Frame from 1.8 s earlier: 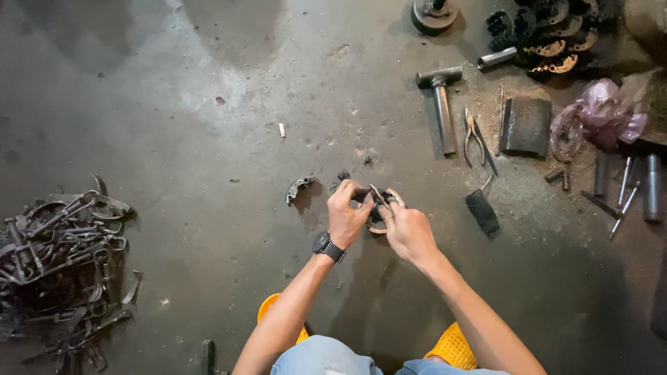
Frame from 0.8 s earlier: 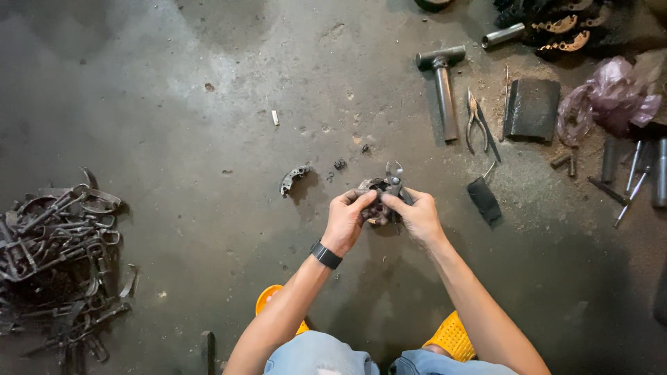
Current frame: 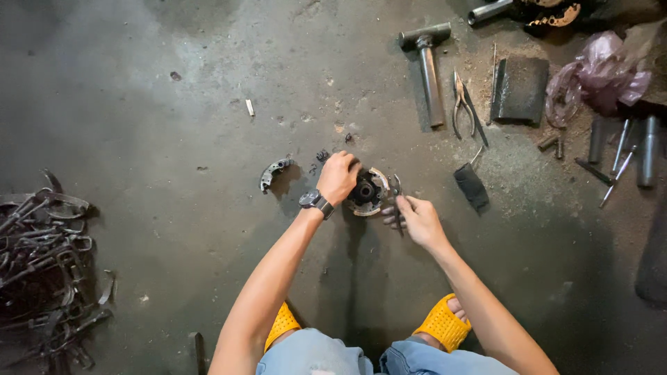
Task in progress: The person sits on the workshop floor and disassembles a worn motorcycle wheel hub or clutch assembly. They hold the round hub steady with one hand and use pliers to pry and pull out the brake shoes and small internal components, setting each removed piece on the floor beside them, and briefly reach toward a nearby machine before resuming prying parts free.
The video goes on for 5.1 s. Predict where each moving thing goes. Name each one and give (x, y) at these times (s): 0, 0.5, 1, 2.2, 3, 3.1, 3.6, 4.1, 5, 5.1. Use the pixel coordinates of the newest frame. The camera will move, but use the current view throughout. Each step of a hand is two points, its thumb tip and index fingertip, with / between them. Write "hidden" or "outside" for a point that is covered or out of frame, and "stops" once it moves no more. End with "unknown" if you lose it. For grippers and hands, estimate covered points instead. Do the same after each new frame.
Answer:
dark metal pliers: (398, 202) (390, 198) (385, 186) (384, 177) (383, 178) (383, 179) (387, 180) (371, 171) (389, 185) (380, 185)
left hand: (359, 166)/(353, 167) (363, 164)/(356, 166) (359, 174)/(361, 162) (359, 177)/(362, 163) (360, 178)/(362, 165) (360, 178)/(362, 165) (366, 185)/(360, 163) (376, 215)/(353, 173) (335, 176)/(332, 170) (339, 175)/(338, 171)
right hand: (399, 198)/(389, 204) (390, 193)/(387, 189) (385, 176)/(375, 178) (383, 171)/(386, 179) (381, 173)/(387, 183) (380, 173)/(388, 183) (382, 168)/(391, 179) (376, 159)/(384, 165) (386, 190)/(385, 200) (380, 192)/(377, 200)

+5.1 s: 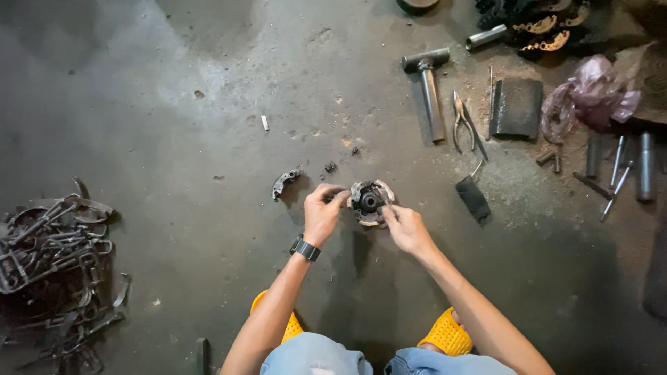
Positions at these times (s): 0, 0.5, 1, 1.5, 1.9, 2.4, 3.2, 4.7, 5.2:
dark metal pliers: (386, 202) (372, 202) (371, 199) (376, 193) (399, 201) (391, 206) (366, 197) (393, 191) (423, 203)
left hand: (346, 194)/(345, 190) (352, 189)/(353, 186) (359, 192)/(356, 187) (361, 189)/(358, 185) (312, 174)/(311, 172) (318, 180)/(319, 177) (354, 188)/(353, 185) (369, 197)/(370, 196) (369, 205)/(371, 194)
right hand: (385, 209)/(383, 217) (371, 204)/(376, 218) (368, 206)/(376, 218) (376, 200)/(377, 202) (405, 196)/(395, 208) (396, 201)/(385, 212) (367, 203)/(371, 210) (385, 202)/(381, 201) (410, 211)/(402, 217)

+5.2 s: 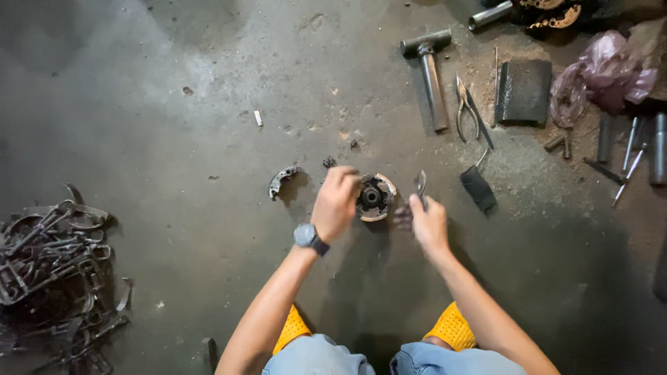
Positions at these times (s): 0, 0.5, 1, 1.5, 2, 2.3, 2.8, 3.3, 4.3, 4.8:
round clutch assembly: (372, 197) (372, 197) (367, 192) (368, 186) (364, 183) (364, 184) (363, 183) (364, 184) (369, 187) (363, 188)
dark metal pliers: (421, 190) (409, 181) (410, 188) (399, 189) (391, 190) (391, 187) (387, 179) (388, 179) (383, 150) (383, 153)
left hand: (363, 196)/(364, 184) (351, 215)/(345, 215) (367, 167)/(361, 166) (366, 170)/(362, 168) (366, 175)/(369, 166) (366, 178)/(368, 166) (365, 178)/(367, 167) (366, 179)/(368, 167) (379, 215)/(355, 173) (339, 222)/(341, 166)
right hand: (408, 198)/(400, 204) (406, 192)/(404, 199) (411, 195)/(409, 204) (400, 189)/(401, 193) (392, 178)/(389, 188) (391, 173)/(388, 184) (387, 172)/(389, 184) (387, 173)/(393, 184) (383, 161)/(389, 169) (506, 157)/(515, 141)

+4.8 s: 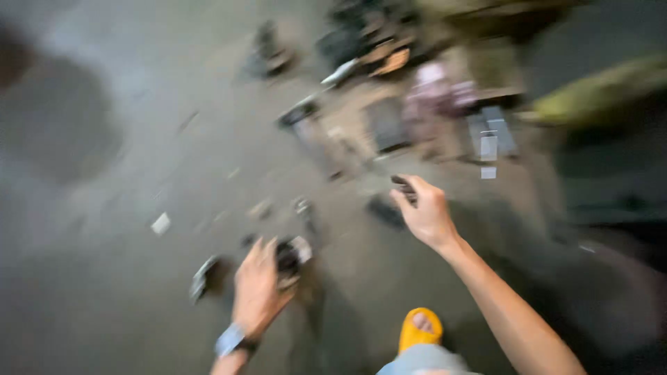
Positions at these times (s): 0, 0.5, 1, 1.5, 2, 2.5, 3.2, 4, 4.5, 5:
round clutch assembly: (287, 260) hidden hidden hidden hidden hidden hidden hidden hidden (313, 277)
small clear plastic parts bag: hidden hidden hidden outside outside outside outside outside outside (350, 249)
left hand: (287, 294)/(270, 242) (292, 194)/(287, 169) (481, 178)/(495, 150) outside outside outside outside outside outside (335, 222)/(327, 220)
right hand: (395, 193)/(397, 177) outside outside outside outside outside outside outside unknown

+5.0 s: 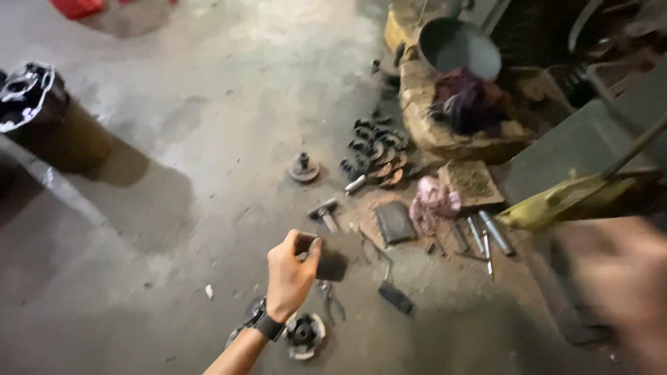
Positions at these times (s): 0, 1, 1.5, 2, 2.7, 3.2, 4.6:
small clear plastic parts bag: (325, 257) (302, 269) (312, 267) (319, 271) (303, 271) (307, 279) (313, 306)
left hand: (319, 243)/(314, 242) (322, 280)/(299, 251) (319, 292)/(313, 273) (311, 292)/(302, 277) (301, 290)/(292, 281) (308, 297)/(304, 283) (289, 290)/(308, 283)
right hand: (499, 251)/(505, 231) (311, 282)/(318, 271) (347, 255)/(336, 252) (348, 253)/(326, 256) (334, 273)/(324, 270) (328, 287)/(319, 275) (345, 287)/(342, 287)

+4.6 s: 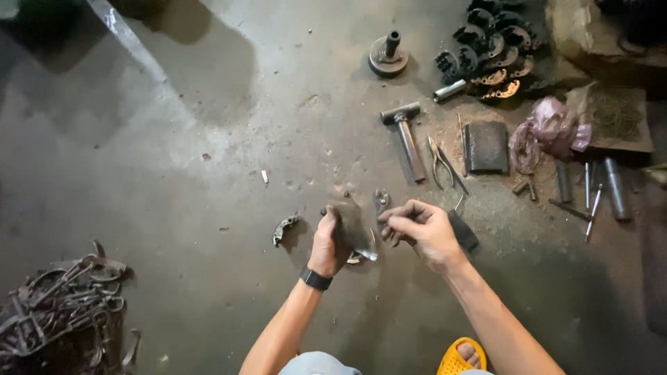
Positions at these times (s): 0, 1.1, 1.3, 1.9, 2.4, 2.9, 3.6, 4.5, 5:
dark metal pliers: (382, 206) (382, 206) (382, 206) (382, 206) (382, 206) (382, 206) (399, 207) (377, 208) (372, 209)
small clear plastic parts bag: (352, 229) (554, 167) (601, 153) outside hidden hidden hidden hidden hidden
right hand: (394, 218)/(391, 217) outside outside outside outside (426, 193)/(403, 204) (400, 193)/(418, 185) (384, 217)/(385, 224) (374, 218)/(385, 224)

